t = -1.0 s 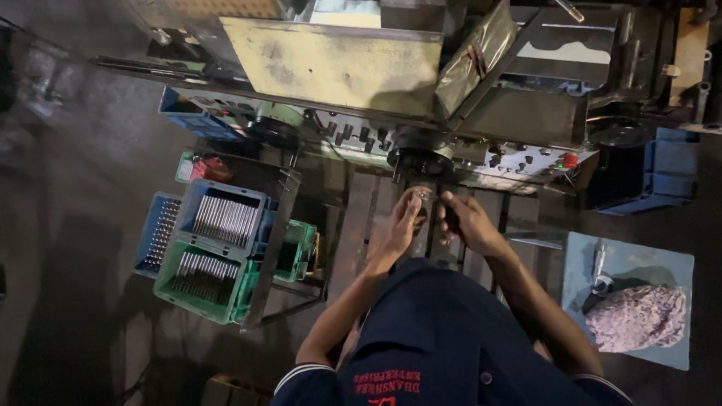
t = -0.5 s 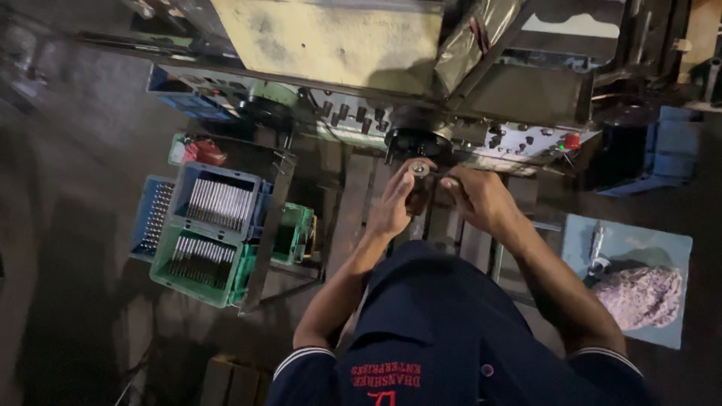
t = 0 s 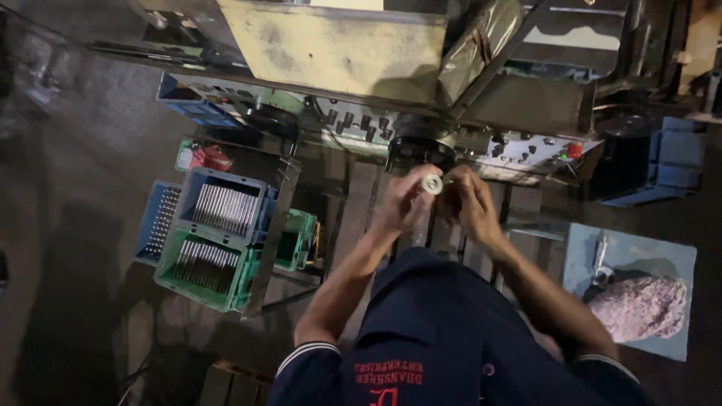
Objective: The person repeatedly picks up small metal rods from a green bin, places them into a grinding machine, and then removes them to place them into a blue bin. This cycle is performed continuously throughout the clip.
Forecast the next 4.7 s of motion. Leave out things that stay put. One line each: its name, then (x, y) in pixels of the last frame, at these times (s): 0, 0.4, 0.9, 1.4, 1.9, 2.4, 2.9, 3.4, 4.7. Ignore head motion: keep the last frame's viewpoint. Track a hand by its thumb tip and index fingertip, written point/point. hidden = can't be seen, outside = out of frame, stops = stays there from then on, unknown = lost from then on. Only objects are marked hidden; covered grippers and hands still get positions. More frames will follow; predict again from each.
steel rod with clamp collar: (431, 185) (428, 211) (334, 222) outside outside outside outside outside outside
left hand: (431, 192)/(438, 174) (418, 224)/(441, 193) (331, 207)/(333, 207) outside outside outside outside outside outside
right hand: (462, 177)/(446, 185) (444, 192)/(437, 219) (504, 162)/(494, 171) (585, 23)/(591, 26) (583, 4)/(589, 2) outside outside outside outside

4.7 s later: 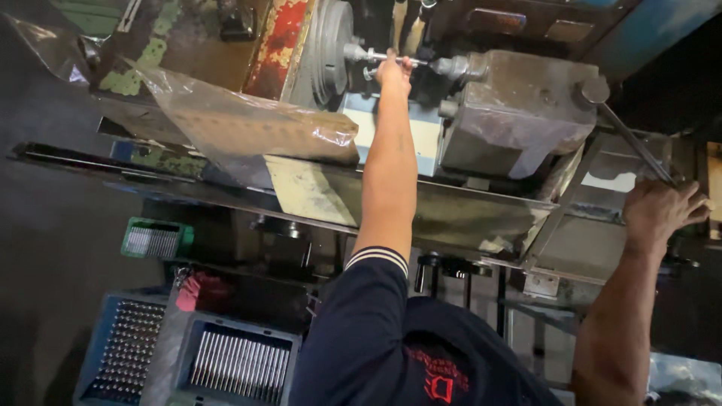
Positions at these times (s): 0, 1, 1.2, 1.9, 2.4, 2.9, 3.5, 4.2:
steel rod with clamp collar: (377, 73) (369, 66) (359, 83) (469, 393) outside (482, 402) outside outside
long metal tailstock lever: (636, 143) (638, 141) (635, 161) (635, 161) hidden hidden hidden hidden
left hand: (388, 40)/(394, 47) (383, 32)/(388, 40) (369, 33)/(377, 42) (483, 384)/(485, 374) outside (492, 399)/(486, 390) (477, 384)/(476, 382) (486, 391)/(483, 382)
right hand: (648, 183)/(651, 185) (673, 215)/(679, 202) (637, 307)/(621, 297) (560, 332)/(552, 329) (510, 381)/(493, 377) (501, 383)/(496, 383) (511, 404)/(505, 402) (510, 402)/outside

